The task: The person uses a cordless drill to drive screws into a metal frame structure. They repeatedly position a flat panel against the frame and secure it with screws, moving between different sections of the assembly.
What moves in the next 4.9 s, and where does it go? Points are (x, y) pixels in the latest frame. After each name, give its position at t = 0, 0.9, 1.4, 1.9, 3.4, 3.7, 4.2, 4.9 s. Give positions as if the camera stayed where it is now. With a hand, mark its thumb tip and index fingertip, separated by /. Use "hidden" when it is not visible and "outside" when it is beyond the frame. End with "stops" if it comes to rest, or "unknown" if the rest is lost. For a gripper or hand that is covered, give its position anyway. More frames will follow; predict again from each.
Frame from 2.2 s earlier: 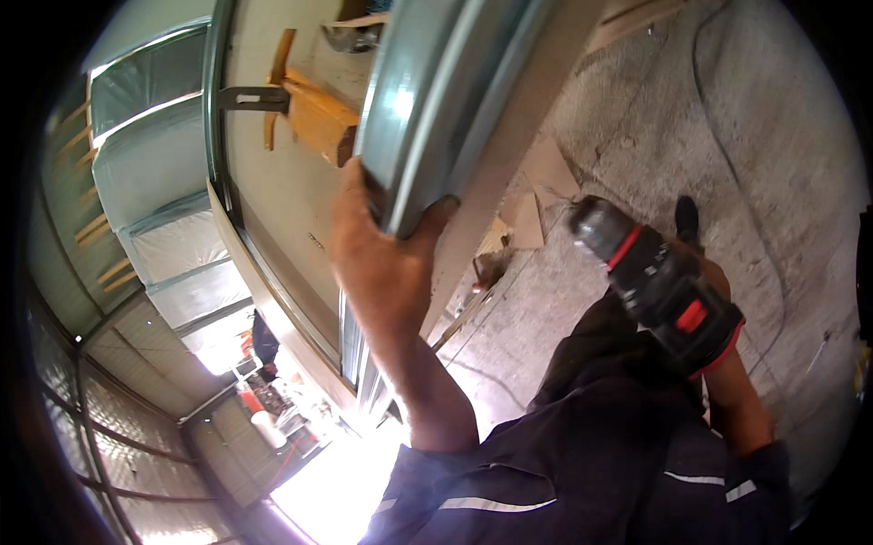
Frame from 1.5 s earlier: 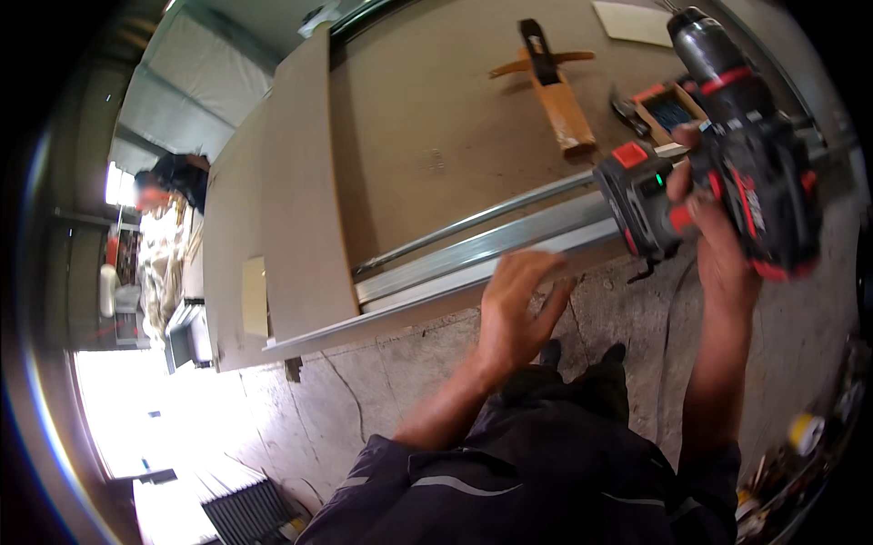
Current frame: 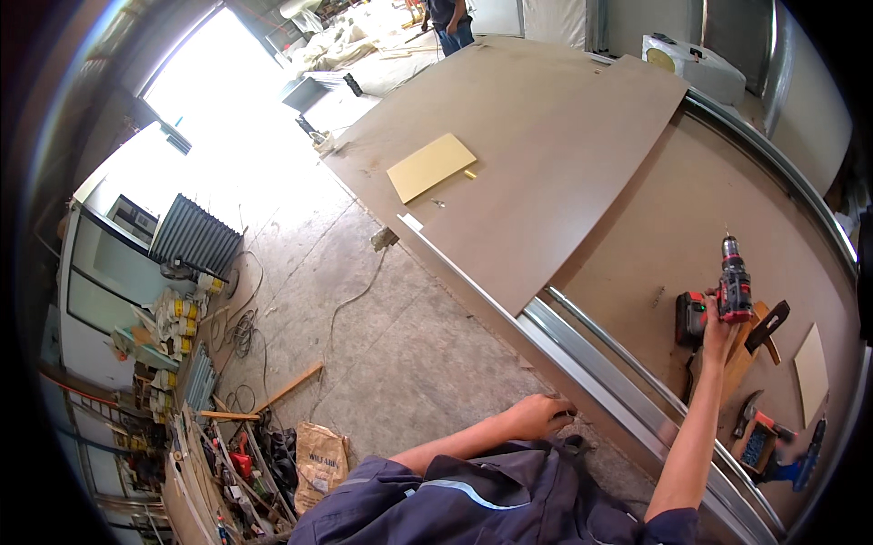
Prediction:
red and black cordless drill: (726, 297) (744, 294) (711, 301) stops
left hand: (567, 422)/(571, 411) (465, 410)/(465, 401) (434, 411)/(438, 402) (344, 369)/(348, 364) (294, 314)/(298, 318) (287, 291)/(290, 295) (304, 254)/(308, 257) (309, 260)/(314, 261)
right hand: (713, 298)/(719, 289) (736, 295)/(758, 290) (728, 339)/(735, 326) (449, 385)/(457, 377) (381, 308)/(389, 313) (353, 315)/(362, 321) (308, 347)/(314, 353) (296, 382)/(298, 386)

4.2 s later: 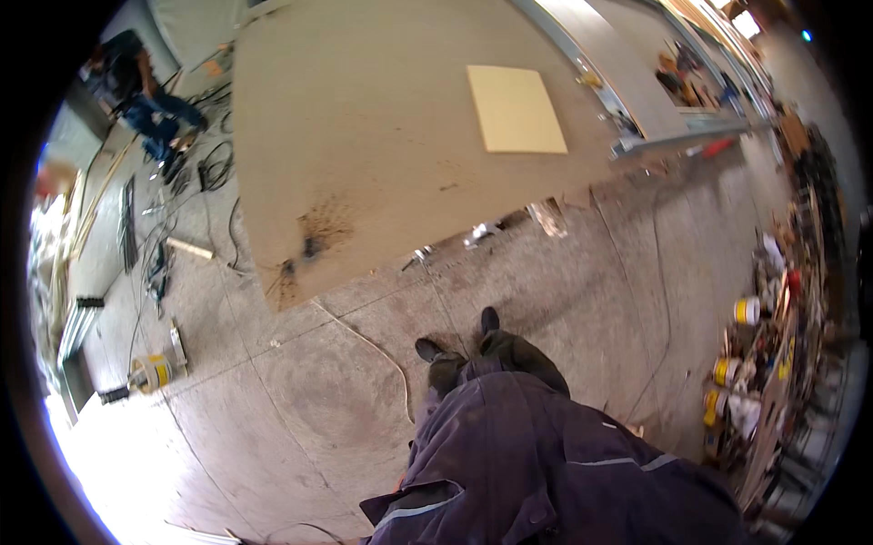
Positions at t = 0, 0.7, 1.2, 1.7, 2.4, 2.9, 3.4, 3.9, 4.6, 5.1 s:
blue cordless drill: (728, 90) (728, 90) (728, 90) (728, 90) (728, 90) (728, 90) (727, 88) (738, 89) (766, 174) (755, 190)
left hand: (393, 426)/(391, 424) (431, 408)/(424, 404) (474, 394)/(464, 389) (515, 347)/(505, 346) (598, 260)/(589, 264) (705, 176)/(701, 181) (720, 107)/(718, 105) (704, 105)/(702, 102) (728, 107)/(726, 109) (732, 149)/(729, 148)
right hand: (587, 394)/(587, 391) (601, 424)/(598, 425) (603, 411)/(598, 414) (609, 400)/(602, 404) (680, 332)/(674, 337) (740, 158)/(736, 155) (722, 98)/(720, 94) (731, 93)/(730, 89) (763, 182)/(757, 181) (748, 202)/(747, 198)

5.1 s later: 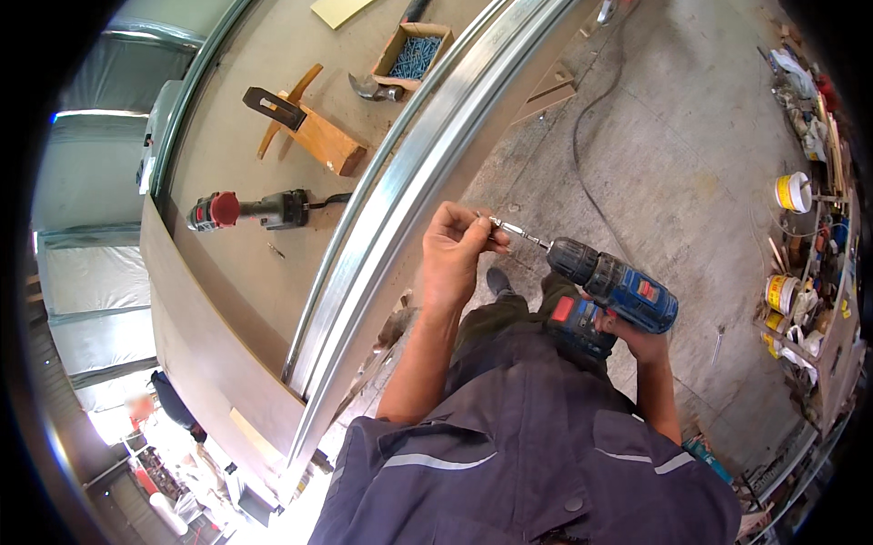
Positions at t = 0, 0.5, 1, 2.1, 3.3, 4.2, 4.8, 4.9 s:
blue cordless drill: (617, 292) (612, 297) (587, 267) (580, 266) (571, 269) (534, 249) stops
small blue-gray screw: (486, 218) (513, 254) hidden (493, 216) (481, 195) (440, 160) (435, 160) (432, 160)
left hand: (484, 219)/(479, 215) (507, 247)/(505, 244) (485, 231)/(484, 233) (484, 206)/(480, 201) (481, 198)/(474, 186) (440, 176)/(448, 167) (431, 174)/(446, 166) (427, 173)/(443, 165)
right hand: (600, 322)/(605, 299) (609, 334)/(611, 304) (592, 301)/(589, 266) (574, 280)/(565, 267) (565, 285)/(558, 267) (542, 275)/(530, 232) (529, 271)/(527, 239) (529, 268)/(528, 236)

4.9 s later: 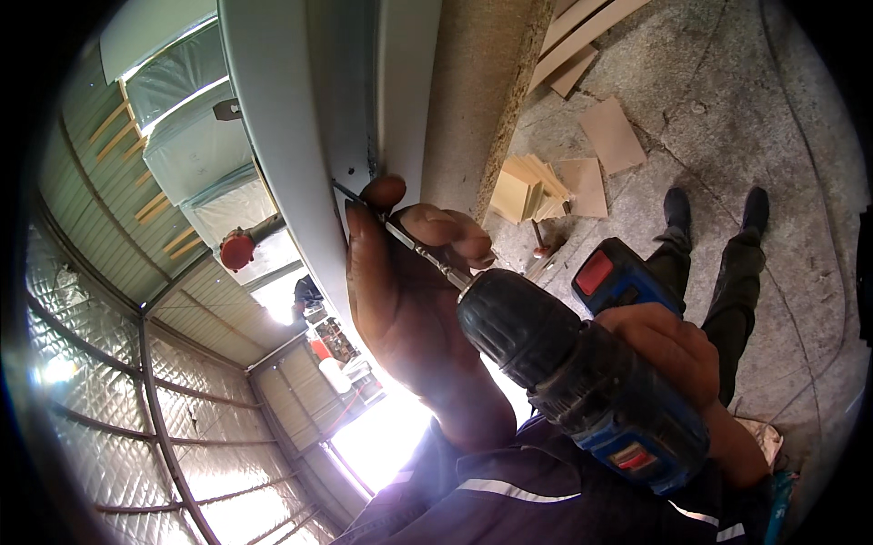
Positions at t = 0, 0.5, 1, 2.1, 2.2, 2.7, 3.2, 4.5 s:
blue cordless drill: (593, 384) (590, 378) (588, 383) (599, 380) (596, 383) (582, 393) (578, 392) (568, 387)
left hand: (335, 232)/(381, 181) (326, 332)/(283, 278) (407, 258)/(331, 219) (337, 225)/(359, 171) (336, 227)/(354, 177) (334, 242)/(372, 180) (419, 270)/(331, 212) (407, 247)/(336, 209)
right hand: (588, 398)/(615, 331) (589, 397)/(622, 320) (587, 399)/(608, 332) (600, 388)/(615, 337) (599, 391)/(612, 338) (586, 386)/(609, 340) (583, 391)/(617, 328) (584, 381)/(597, 319)

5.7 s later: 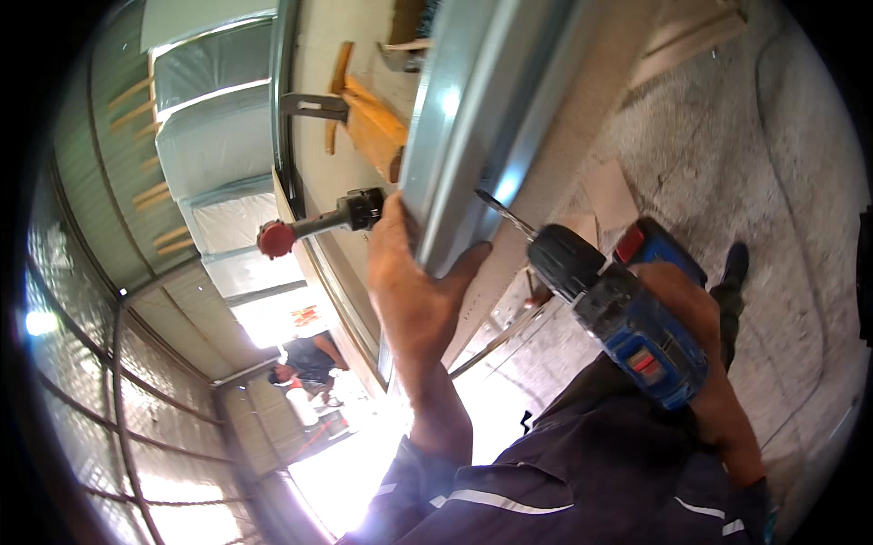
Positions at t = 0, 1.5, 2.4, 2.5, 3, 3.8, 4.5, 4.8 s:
blue cordless drill: (625, 320) (751, 355) (713, 362) (710, 360) (703, 369) (638, 359) (629, 364) (623, 375)
small blue-gray screw: hidden hidden (563, 256) (562, 254) (558, 251) (490, 179) (478, 184) (474, 184)
left hand: (484, 246)/(410, 191) (482, 193)/(478, 125) (534, 245)/(552, 233) (534, 242)/(552, 231) (529, 238)/(552, 227) (480, 203)/(520, 188) (482, 260)/(393, 193) (480, 254)/(400, 198)
right hand: (620, 331)/(634, 280) (727, 402)/(756, 359) (688, 405)/(722, 342) (688, 402)/(719, 340) (678, 393)/(701, 342) (638, 379)/(654, 315) (621, 383)/(642, 319) (618, 377)/(636, 341)

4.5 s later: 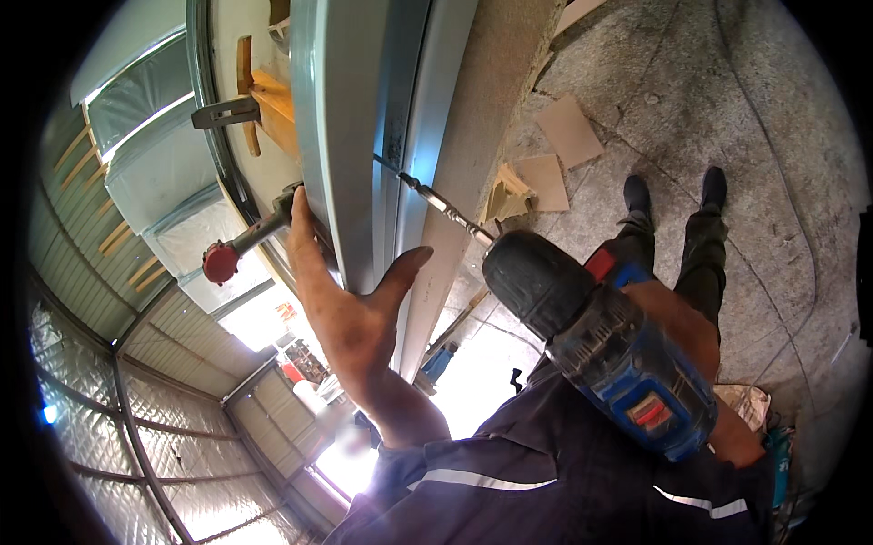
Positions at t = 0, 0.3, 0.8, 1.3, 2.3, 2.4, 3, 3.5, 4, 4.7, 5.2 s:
blue cordless drill: (607, 352) (603, 359) (603, 359) (620, 375) (589, 341) (593, 335) (722, 246) (694, 349) (530, 378) (495, 405) (483, 437)
left hand: (417, 248)/(301, 198) (414, 240)/(313, 198) (413, 242)/(315, 200) (412, 248)/(312, 206) (398, 247)/(327, 212) (411, 247)/(321, 210) (402, 205)/(317, 176) (619, 351)/(613, 329) (640, 369)/(646, 364) (618, 387)/(624, 381) (603, 425)/(614, 419)
right hand: (601, 372)/(618, 298) (598, 360)/(614, 317) (594, 378)/(617, 303) (620, 366)/(621, 317) (589, 343)/(601, 280) (592, 344)/(604, 272) (720, 302)/(729, 260) (705, 382)/(706, 350) (559, 398)/(541, 374) (506, 413)/(501, 404) (487, 439)/(487, 436)

